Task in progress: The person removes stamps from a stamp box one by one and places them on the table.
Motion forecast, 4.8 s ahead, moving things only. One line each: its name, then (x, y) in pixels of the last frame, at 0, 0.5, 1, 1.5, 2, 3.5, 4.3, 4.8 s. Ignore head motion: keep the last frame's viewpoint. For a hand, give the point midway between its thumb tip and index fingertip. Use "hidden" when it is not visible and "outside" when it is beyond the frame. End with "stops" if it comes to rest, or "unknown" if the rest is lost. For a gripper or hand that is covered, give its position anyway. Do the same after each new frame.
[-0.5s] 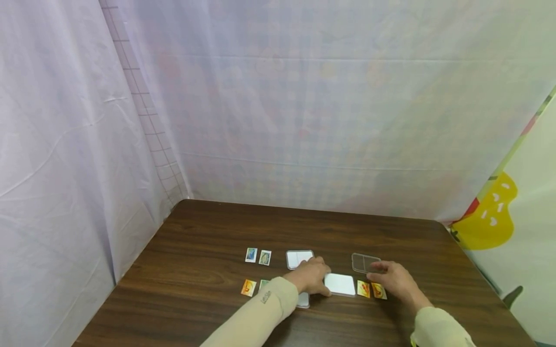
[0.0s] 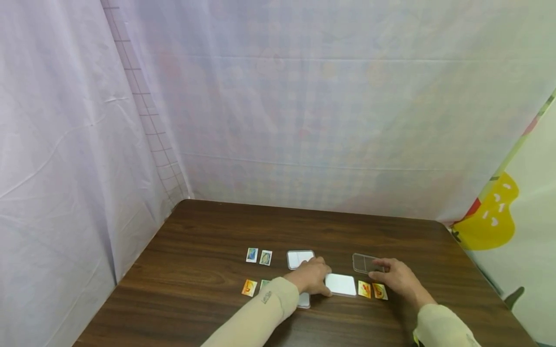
clear plastic box lid: (367, 264) (367, 264) (368, 264) (368, 264) (367, 264) (363, 262) (348, 264) (341, 266)
left hand: (337, 283) (336, 284) (336, 283) (337, 282) (336, 284) (336, 267) stops
right hand: (377, 265) (377, 264) (378, 264) (379, 262) (378, 263) (373, 263) (359, 265) (352, 266)

